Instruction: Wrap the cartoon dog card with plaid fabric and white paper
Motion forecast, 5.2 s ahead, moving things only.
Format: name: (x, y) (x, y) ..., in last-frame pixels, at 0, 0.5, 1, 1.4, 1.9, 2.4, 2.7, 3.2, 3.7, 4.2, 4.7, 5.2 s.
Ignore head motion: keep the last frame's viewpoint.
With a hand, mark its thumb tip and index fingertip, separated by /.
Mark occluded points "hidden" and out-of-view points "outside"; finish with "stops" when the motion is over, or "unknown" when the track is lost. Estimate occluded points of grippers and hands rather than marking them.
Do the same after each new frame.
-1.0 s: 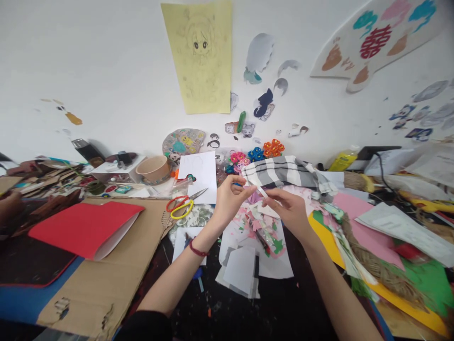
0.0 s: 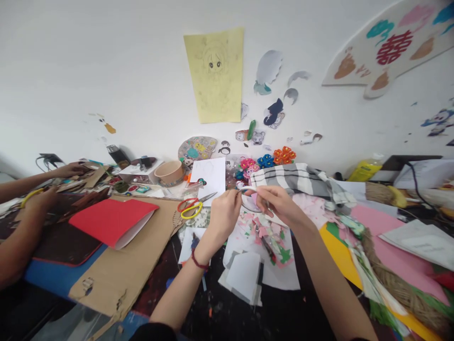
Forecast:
white double-sided tape roll: (251, 198) (256, 218) (255, 225) (253, 227) (253, 231) (250, 229) (254, 229) stops
left hand: (240, 194)/(240, 198) (261, 225)/(254, 206) (257, 226)/(253, 213) (246, 222)/(244, 214) (242, 224)/(244, 222) (240, 223)/(242, 219) (246, 226)/(246, 217) (246, 228)/(246, 218) (245, 229)/(248, 225) (248, 230)/(249, 225) (241, 226)/(243, 219) (248, 230)/(250, 219)
right hand: (256, 189)/(250, 199) (260, 223)/(258, 232) (262, 235)/(254, 238) (261, 237)/(252, 236) (263, 233)/(261, 243) (263, 236)/(258, 241) (262, 236)/(259, 244) (260, 237)/(254, 236) (260, 237)/(255, 236) (263, 236)/(256, 239) (265, 239)/(261, 249) (263, 242)/(255, 240)

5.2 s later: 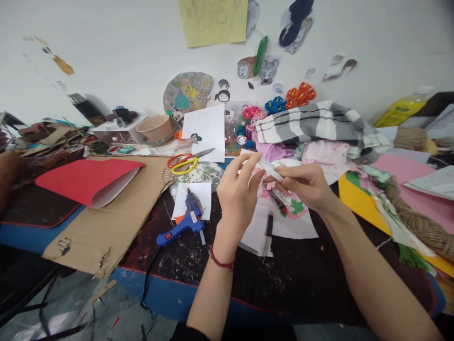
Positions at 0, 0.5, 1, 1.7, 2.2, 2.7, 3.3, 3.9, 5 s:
white double-sided tape roll: (269, 169) (271, 165) (272, 162) (273, 162) (281, 172) (286, 174) (287, 177) (292, 176) (297, 178)
left hand: (260, 170)/(263, 155) (264, 171)/(264, 157) (265, 173)/(267, 161) (265, 170)/(264, 171) (259, 169)/(259, 174) (260, 169)/(254, 162) (251, 165)/(251, 166) (245, 162)/(247, 171) (233, 159)/(237, 180)
right hand: (282, 182)/(269, 182) (278, 181)/(268, 181) (278, 177)/(270, 180) (276, 178)/(265, 182) (268, 172)/(268, 167) (269, 171)/(270, 174) (268, 174)/(268, 177) (272, 173)/(273, 177) (274, 174)/(275, 178)

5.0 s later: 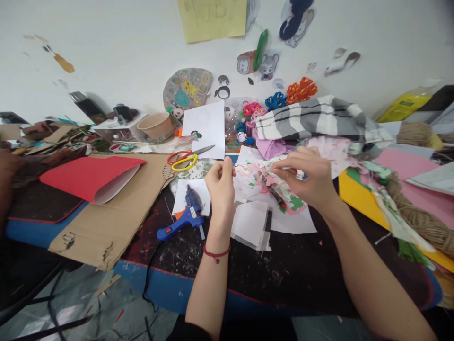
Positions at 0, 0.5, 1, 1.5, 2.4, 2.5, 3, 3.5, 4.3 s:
white double-sided tape roll: (295, 172) (298, 172) (294, 163) (314, 159) (321, 165) (321, 165) (324, 164) (300, 179) (284, 177)
short strip of white tape: (253, 168) (256, 168) (266, 168) (263, 169) (269, 171) (268, 171) (261, 171) (256, 166) (264, 169)
left hand: (231, 154)/(236, 175) (242, 163)/(244, 164) (263, 170)/(260, 174) (250, 164)/(250, 169) (262, 169)/(260, 175) (260, 167)/(257, 174) (227, 158)/(231, 170) (230, 163)/(234, 172) (257, 167)/(263, 168)
right hand: (272, 169)/(273, 173) (275, 167)/(274, 172) (285, 167)/(275, 173) (281, 175)/(278, 180) (281, 183)/(270, 183) (279, 183)/(269, 183) (284, 185)/(275, 182) (277, 168)/(274, 170) (268, 173)/(266, 175)

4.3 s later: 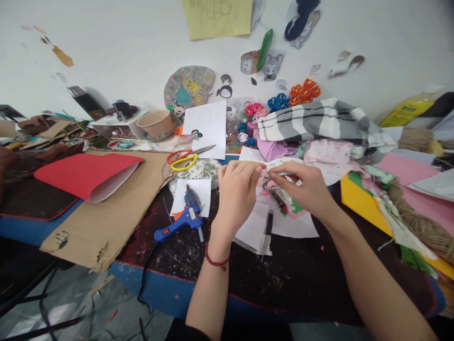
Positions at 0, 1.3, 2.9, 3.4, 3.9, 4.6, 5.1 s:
white double-sided tape roll: (287, 180) (289, 181) (291, 214) (309, 235) (272, 179) (268, 183) (339, 186)
short strip of white tape: (267, 170) (272, 177) (276, 156) (292, 159) (245, 138) (212, 149) (270, 168)
left hand: (260, 168)/(266, 170) (269, 179)/(267, 182) (298, 191)/(273, 153) (322, 210)/(292, 159) (283, 177)/(267, 146) (241, 163)/(213, 147) (275, 174)/(276, 169)
right hand: (271, 175)/(268, 177) (273, 181)/(278, 186) unknown

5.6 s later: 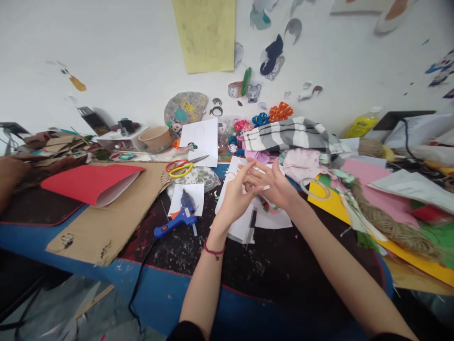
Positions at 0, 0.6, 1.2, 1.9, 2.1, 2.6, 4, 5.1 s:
small white paper sheet: (241, 225) (241, 225) (241, 225) (241, 225) (241, 225) (241, 225) (241, 225) (235, 215)
short strip of white tape: (260, 170) (260, 172) (262, 172) (262, 173) (260, 174) (260, 174) (232, 201) (231, 212)
left hand: (264, 187)/(257, 163) (271, 190)/(256, 168) (265, 188)/(270, 183) (263, 192)/(270, 197) (261, 188)/(266, 195) (272, 191)/(270, 193) (227, 204)/(226, 206) (231, 215)/(232, 217)
right hand: (273, 158)/(247, 161) (286, 160)/(250, 155) (289, 162)/(254, 157) (282, 165)/(248, 166) (290, 163)/(252, 161) (282, 165)/(252, 161) (251, 201)/(243, 201) (242, 235)/(241, 213)

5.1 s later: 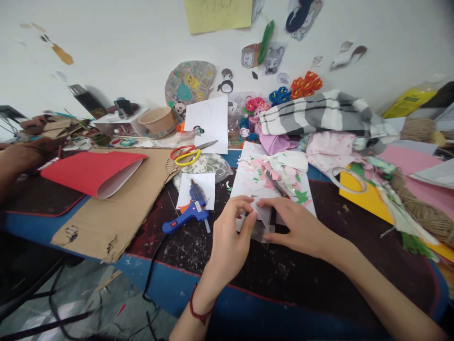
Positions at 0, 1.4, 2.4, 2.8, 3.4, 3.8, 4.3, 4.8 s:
small white paper sheet: (261, 214) (265, 197) (259, 194) (260, 195) (263, 194) stops
left hand: (253, 212)/(254, 214) (251, 208)/(250, 206) (239, 243)/(257, 222) (248, 214)/(255, 210) (252, 210)/(258, 210) stops
right hand: (262, 233)/(260, 207) (274, 197)/(265, 197) (272, 197)/(269, 201) (272, 197)/(269, 201) (272, 197)/(274, 205) stops

